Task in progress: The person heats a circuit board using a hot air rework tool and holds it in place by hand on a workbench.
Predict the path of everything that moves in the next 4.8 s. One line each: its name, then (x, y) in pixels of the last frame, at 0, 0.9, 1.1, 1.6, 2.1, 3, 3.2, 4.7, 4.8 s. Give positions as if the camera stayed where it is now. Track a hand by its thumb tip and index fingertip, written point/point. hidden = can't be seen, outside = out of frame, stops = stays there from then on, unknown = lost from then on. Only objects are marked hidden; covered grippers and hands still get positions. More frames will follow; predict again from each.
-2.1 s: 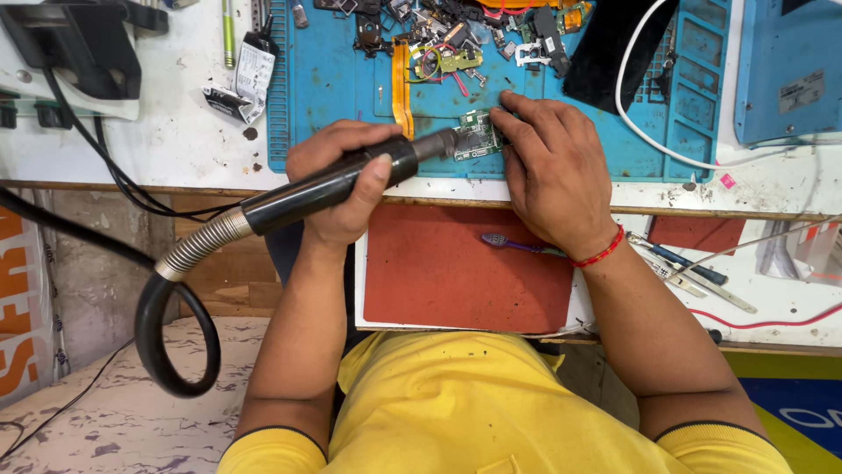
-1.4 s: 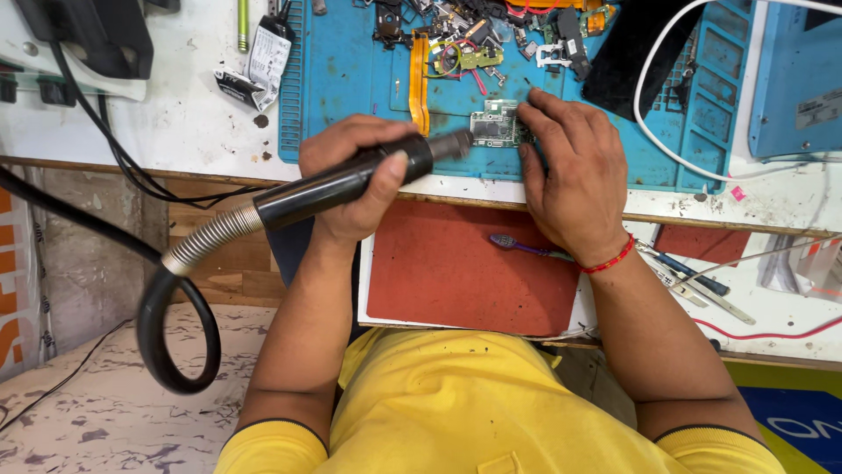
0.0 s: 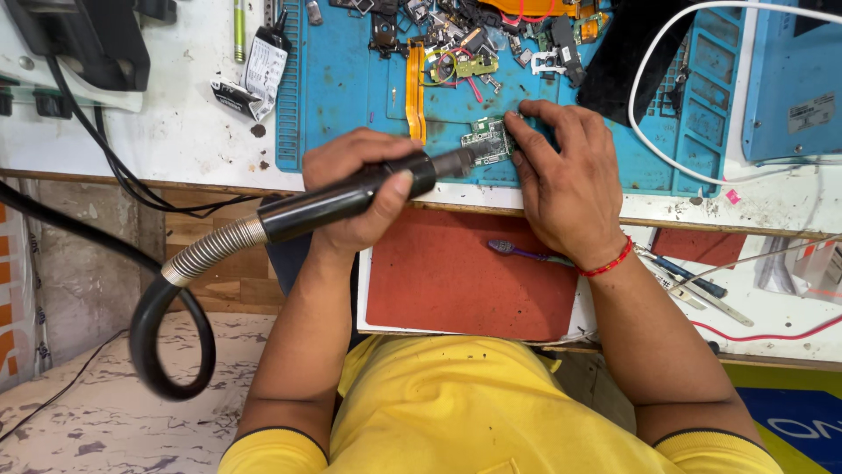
left hand: (409, 176)/(406, 151) (404, 165)/(400, 139) (400, 158)/(394, 132) (410, 165)/(400, 137) (415, 177)/(410, 147) (397, 163)/(393, 132) (396, 160)/(391, 131) (389, 157)/(385, 129) (409, 183)/(408, 150)

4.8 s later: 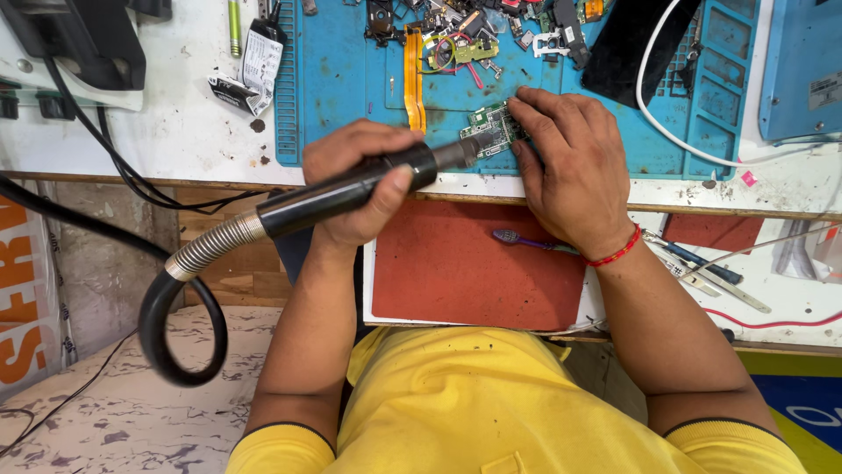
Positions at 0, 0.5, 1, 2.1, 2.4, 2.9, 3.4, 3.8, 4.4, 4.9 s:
black hot air rework wand: (347, 192) (343, 195) (338, 193) (340, 186) (350, 195) (344, 192) (345, 186) (337, 178) (348, 187) (349, 185)
left hand: (409, 175)/(408, 141) (406, 177)/(403, 146) (400, 168)/(401, 140) (401, 158)/(398, 132) (411, 174)/(408, 142) (408, 171)/(406, 142) (404, 161)/(404, 138) (391, 145)/(392, 122) (408, 161)/(407, 135) (411, 161)/(408, 130)

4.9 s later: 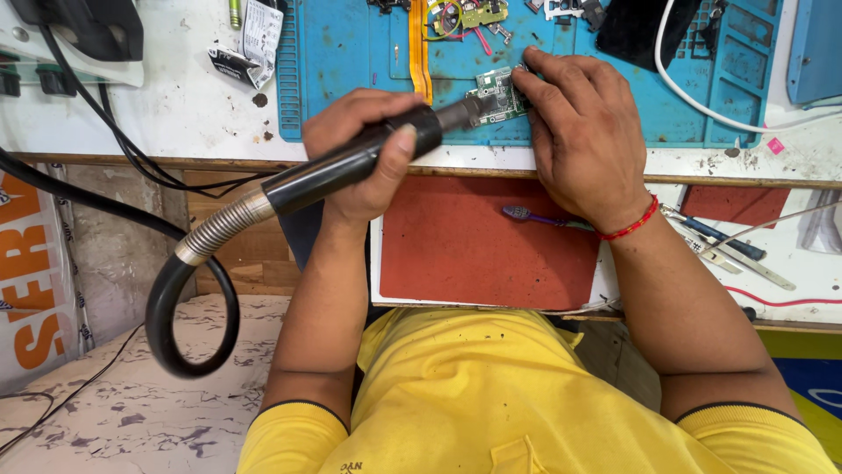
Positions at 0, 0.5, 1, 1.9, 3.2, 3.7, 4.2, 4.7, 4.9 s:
black hot air rework wand: (351, 162) (345, 161) (348, 165) (350, 173) (342, 162) (336, 154) (334, 158) (341, 166) (335, 167)
left hand: (414, 136)/(411, 105) (405, 131)/(403, 103) (404, 134)/(403, 106) (414, 149)/(411, 115) (398, 132)/(398, 107) (389, 122)/(391, 93) (393, 125)/(390, 98) (404, 140)/(404, 115) (399, 138)/(403, 114)

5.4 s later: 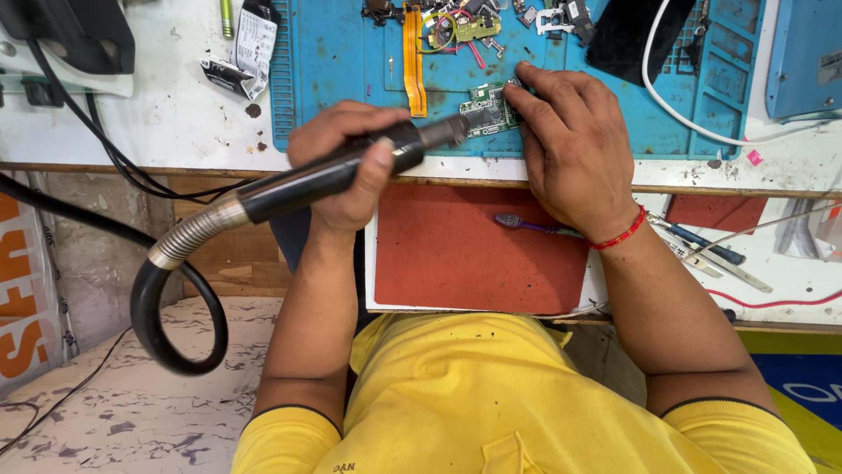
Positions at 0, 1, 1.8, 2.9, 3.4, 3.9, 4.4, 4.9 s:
right hand: (527, 126)/(513, 88) (528, 126)/(514, 90) (528, 125)/(517, 90) (530, 116)/(511, 81) (528, 120)/(515, 82) (536, 125)/(516, 95) (545, 130)/(522, 86) (543, 133)/(519, 94)

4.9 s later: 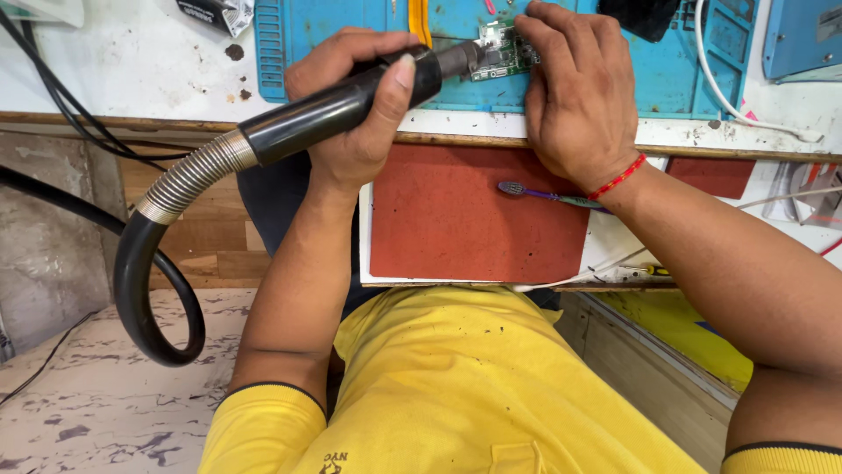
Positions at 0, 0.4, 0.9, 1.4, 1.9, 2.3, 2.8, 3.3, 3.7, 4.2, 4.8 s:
black hot air rework wand: (339, 108) (329, 106) (338, 113) (329, 99) (322, 100) (324, 106) (327, 108) (331, 108) (328, 105) (329, 112) (323, 104)
left hand: (410, 63)/(411, 41) (397, 66)/(402, 42) (405, 78)/(401, 49) (394, 66)/(392, 47) (387, 56)/(381, 32) (399, 76)/(395, 51) (399, 77)/(395, 51) (403, 79)/(398, 52) (399, 69)/(395, 50) (402, 82)/(398, 58) (392, 63)/(388, 44)
right hand: (551, 76)/(530, 28) (555, 71)/(534, 22) (539, 60)/(533, 21) (532, 61)/(526, 14) (531, 63)/(526, 16) (529, 63)/(528, 23) (531, 68)/(524, 19) (531, 71)/(524, 22) (528, 72)/(523, 26) (530, 68)/(526, 29) (512, 82)/(530, 18)

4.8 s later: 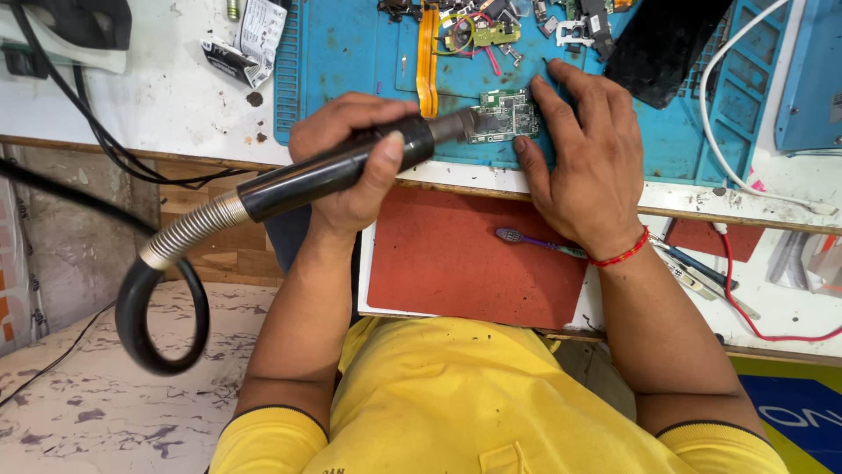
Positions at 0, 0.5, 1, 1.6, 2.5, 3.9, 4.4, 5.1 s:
left hand: (401, 137)/(400, 113) (398, 140)/(396, 114) (413, 156)/(413, 128) (393, 124)/(394, 99) (401, 144)/(400, 114) (406, 147)/(403, 118) (402, 138)/(400, 114) (414, 144)/(414, 120)
right hand: (519, 141)/(539, 87) (529, 141)/(526, 88) (533, 136)/(530, 85) (535, 135)/(534, 81) (531, 136)/(529, 94) (546, 125)/(532, 85) (542, 128)/(521, 94) (538, 130)/(519, 95)

